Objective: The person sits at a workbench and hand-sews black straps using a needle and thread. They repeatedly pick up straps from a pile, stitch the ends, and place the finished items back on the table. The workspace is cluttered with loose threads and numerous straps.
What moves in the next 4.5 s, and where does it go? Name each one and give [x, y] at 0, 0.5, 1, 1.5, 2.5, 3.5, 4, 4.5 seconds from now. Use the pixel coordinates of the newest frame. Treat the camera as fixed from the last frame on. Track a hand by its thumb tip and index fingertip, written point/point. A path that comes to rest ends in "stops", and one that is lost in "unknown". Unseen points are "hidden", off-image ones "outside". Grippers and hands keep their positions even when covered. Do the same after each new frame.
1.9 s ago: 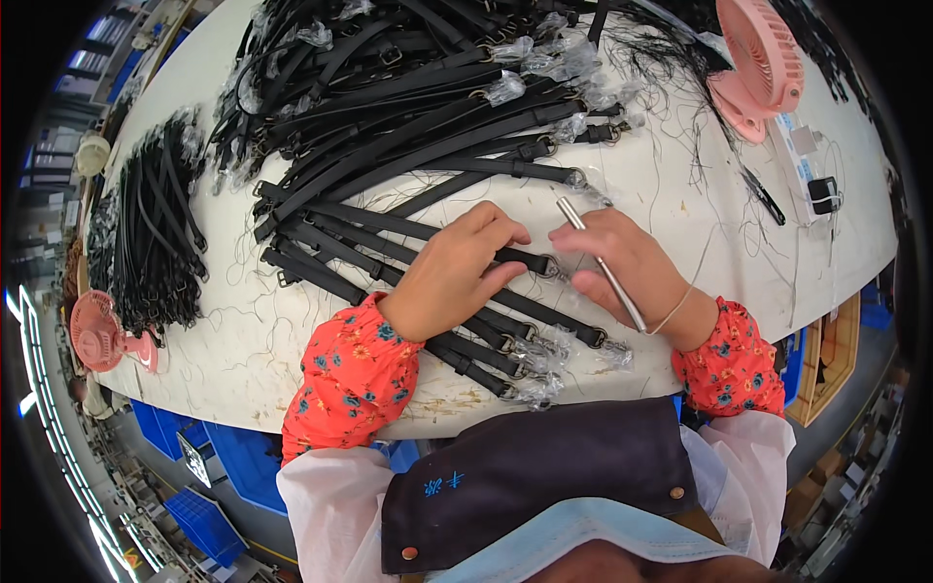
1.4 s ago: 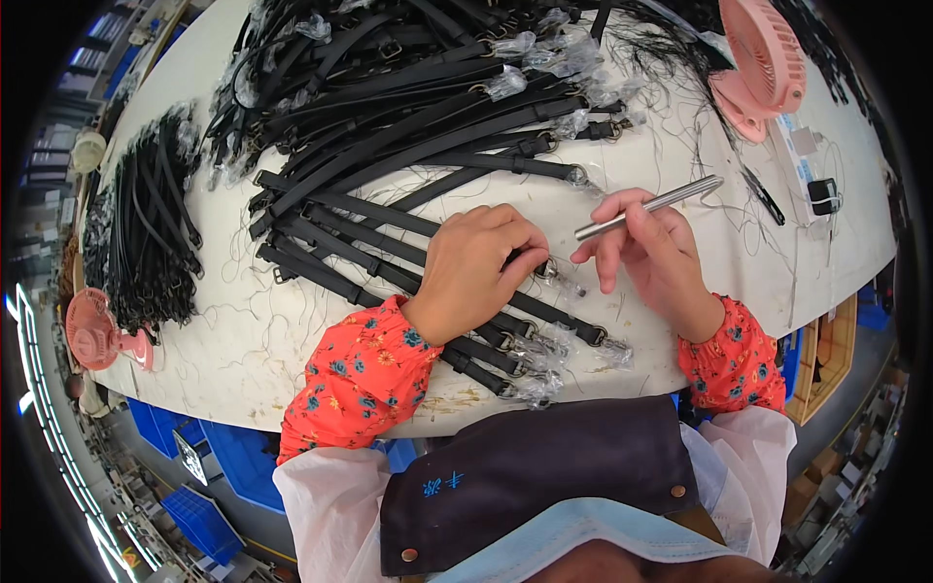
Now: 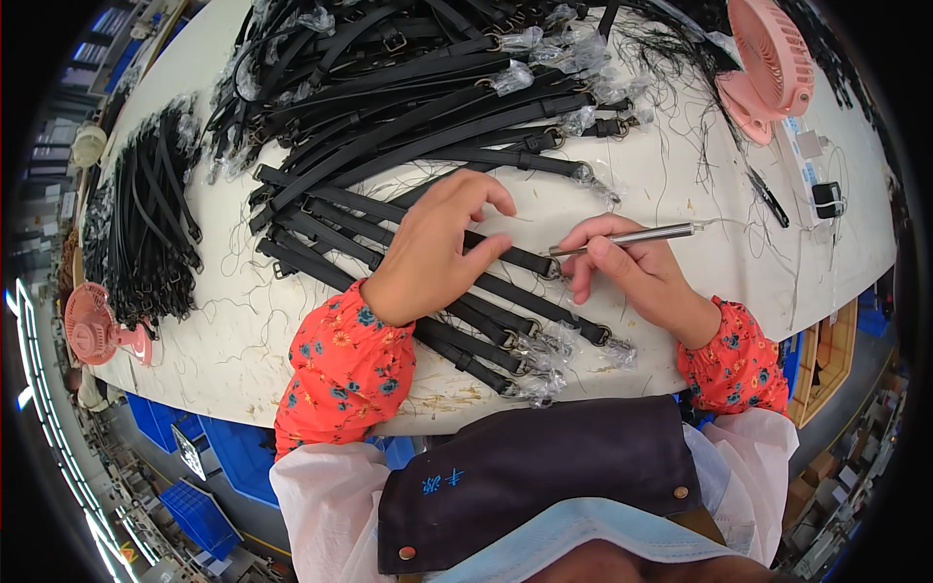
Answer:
silver corded pen tool: [625, 239] [623, 238] [623, 235] [623, 234] [616, 239] [601, 259] [603, 252] [615, 245]
black strap with clasp: [404, 217] [412, 206] [415, 204] [416, 203] [418, 205] [420, 213] [403, 218] [422, 223]
left hand: [504, 237]/[506, 214] [508, 257]/[513, 250] [513, 255]/[516, 241] [518, 245]/[518, 236] [519, 237]/[516, 229] [302, 125]/[294, 108] [500, 232]/[509, 219] [542, 264]/[547, 252]
right hand: [592, 242]/[563, 249] [593, 241]/[565, 245] [592, 236]/[565, 244] [591, 238]/[564, 246] [584, 243]/[560, 252] [581, 257]/[564, 234] [582, 249]/[567, 229] [588, 239]/[575, 217]

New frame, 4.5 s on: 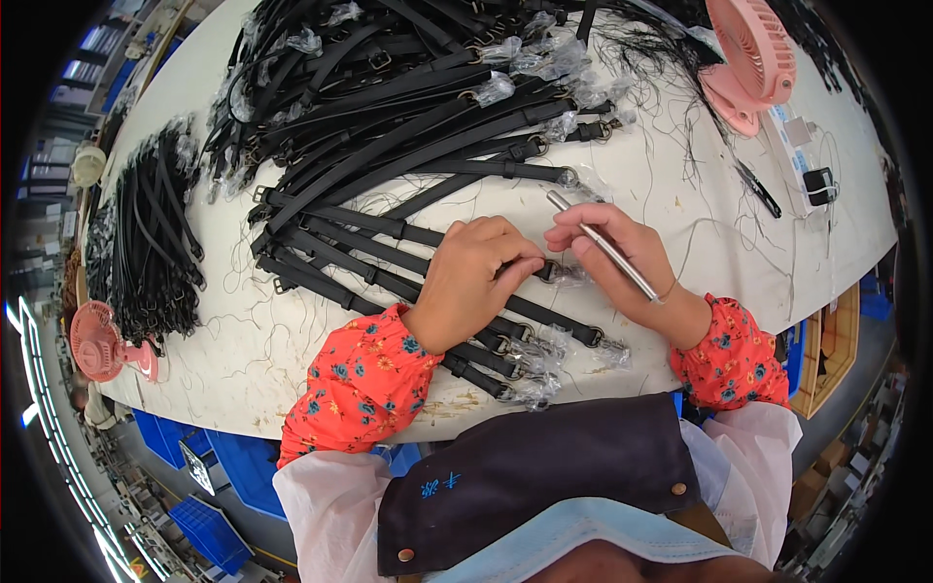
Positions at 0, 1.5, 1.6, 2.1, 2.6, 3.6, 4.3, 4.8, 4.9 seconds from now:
silver corded pen tool: [604, 246] [612, 239] [612, 239] [614, 236] [615, 236] [590, 256] [614, 228] [601, 232] [601, 235]
black strap with clasp: [415, 235] [416, 233] [417, 232] [416, 233] [418, 232] [489, 319] stops
black strap with clasp: [440, 166] [440, 166] [440, 166] [440, 166] [440, 166] [414, 201] [371, 237] [404, 244] [447, 244]
left hand: [534, 269]/[538, 257] [520, 264]/[511, 262] [519, 266]/[509, 263] [517, 277]/[509, 273] [519, 274]/[508, 272] [497, 247]/[508, 217] [341, 181]/[322, 191] [520, 274]/[520, 245] [460, 259]/[464, 232]
right hand: [576, 242]/[563, 221] [578, 244]/[561, 269] [578, 245]/[561, 268] [582, 238]/[561, 256] [581, 239]/[560, 257] [574, 256]/[561, 243] [589, 237]/[576, 221] [578, 250]/[568, 225] [578, 251]/[567, 228]

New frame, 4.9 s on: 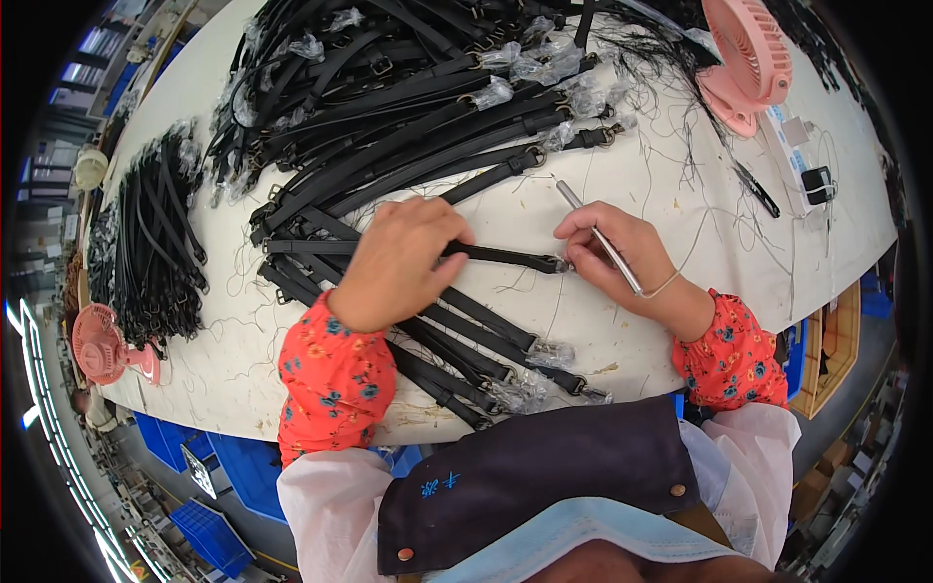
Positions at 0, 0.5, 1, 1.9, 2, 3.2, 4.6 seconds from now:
silver corded pen tool: [601, 238] [641, 216] [636, 215] [616, 230] [616, 230] [616, 228] [631, 221]
black strap with clasp: [449, 248] [410, 246] stops
left hand: [461, 262]/[465, 235] [524, 278]/[534, 241] [530, 256]/[530, 243] [519, 273]/[517, 267] [519, 273]/[517, 267] [520, 258]/[519, 250] [516, 265]/[515, 253]
right hand: [578, 254]/[567, 231] [620, 213]/[586, 202] [613, 212]/[582, 222] [587, 233]/[564, 243] [587, 233]/[564, 243] [590, 230]/[570, 253] [606, 220]/[577, 222]

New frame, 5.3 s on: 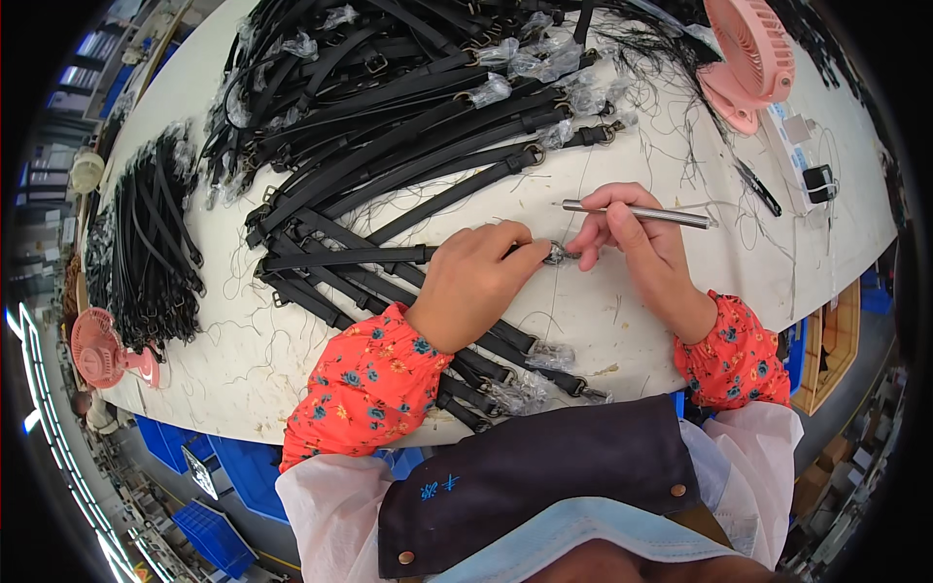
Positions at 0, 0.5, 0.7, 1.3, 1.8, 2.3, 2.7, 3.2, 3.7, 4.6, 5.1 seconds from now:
silver corded pen tool: [639, 213] [635, 213] [631, 219] [605, 243] [614, 232] [617, 240] [616, 241] [631, 230] [613, 236] stops
black strap with clasp: [411, 255] [410, 255] [415, 257] [409, 268] [405, 276] stops
left hand: [526, 268]/[540, 248] [528, 261]/[536, 242] [529, 254]/[534, 236] [525, 285]/[526, 259] [521, 260]/[525, 227] [525, 261]/[534, 244] [526, 249]/[524, 247] [517, 246]/[513, 240] [522, 248]/[517, 243] [527, 263]/[523, 255] [522, 254]/[519, 245]
right hand: [615, 207]/[582, 205] [613, 207]/[579, 208] [605, 216]/[576, 202] [578, 249]/[560, 223] [576, 250]/[575, 224] [577, 250]/[577, 234] [577, 246]/[576, 233] [604, 229]/[576, 228] [581, 241]/[562, 252] stops

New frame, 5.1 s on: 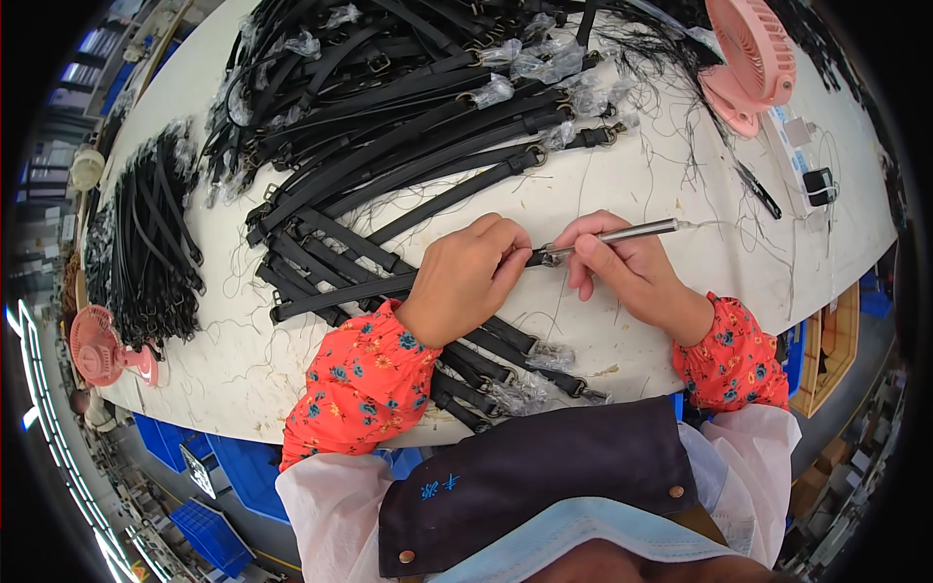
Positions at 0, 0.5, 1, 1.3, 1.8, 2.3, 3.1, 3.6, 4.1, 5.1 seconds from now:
silver corded pen tool: [612, 236] [613, 237] [628, 230] [638, 225] [590, 259] [597, 260] [619, 237] [611, 245] [609, 246] [590, 283]
black strap with clasp: [405, 281] [405, 284] [368, 304] [386, 318] stops
black strap with clasp: [413, 216] [413, 216] [413, 216] [399, 230] [447, 267] [439, 266] [418, 274] [410, 274] stops
left hand: [523, 255]/[520, 246] [521, 263]/[518, 259] [516, 285]/[523, 270] [486, 233]/[492, 181] [480, 279]/[495, 250] [450, 267]/[453, 247] [511, 268]/[509, 265] [513, 265]/[511, 256] [513, 263]/[511, 254] [410, 205]/[412, 210]
right hand: [581, 239]/[560, 249] [579, 243]/[558, 251] [599, 230]/[571, 231] [609, 223]/[582, 207] [569, 263]/[556, 240] [572, 267]/[562, 245] [592, 239]/[565, 244] [579, 251]/[557, 257] [578, 251]/[555, 257] [556, 298]/[538, 284]

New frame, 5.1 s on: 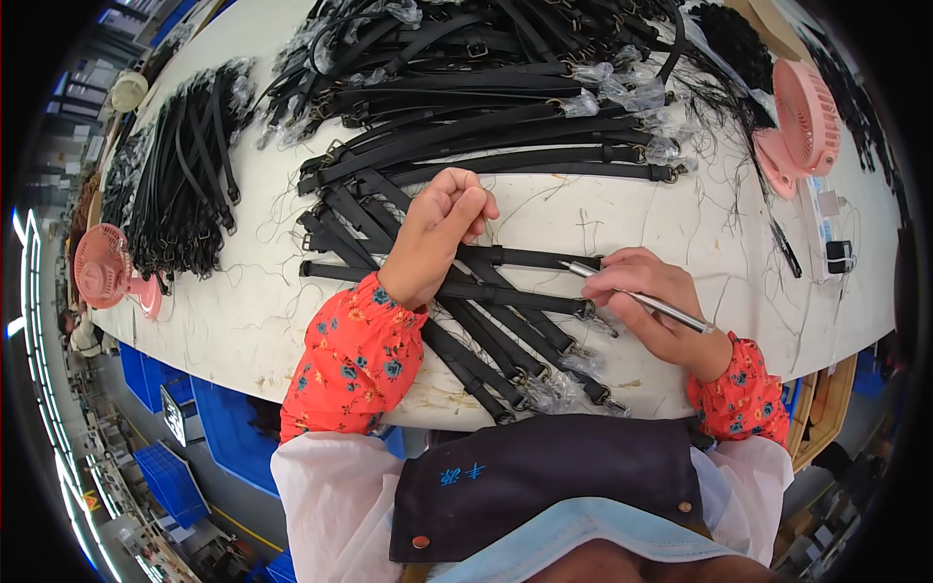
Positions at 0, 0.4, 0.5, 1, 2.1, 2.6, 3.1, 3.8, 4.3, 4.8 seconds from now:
silver corded pen tool: [639, 296] [597, 286] [595, 275] [590, 274] [588, 262] [593, 261] [642, 242] [650, 236] [631, 245] [625, 252]
black strap with clasp: [475, 255] [474, 251] [472, 242] [477, 233] [489, 249] [498, 256] [487, 250] [518, 235] [510, 241] [481, 251]
left hand: [483, 189]/[482, 194] [467, 177]/[473, 186] [450, 167]/[460, 175] [451, 168]/[462, 172] [485, 241]/[488, 203] [488, 253]/[483, 238] [486, 260]/[498, 224] [501, 245]/[512, 234] [504, 225]/[501, 225] [373, 156]/[369, 151]
right hand: [606, 304]/[593, 287] [562, 288]/[545, 271] [566, 283]/[547, 265] [564, 281]/[543, 261] [566, 270]/[552, 249] [578, 265]/[571, 252] [610, 250]/[604, 228] [610, 243]/[611, 222] [602, 247]/[600, 232] [597, 247]/[599, 237]

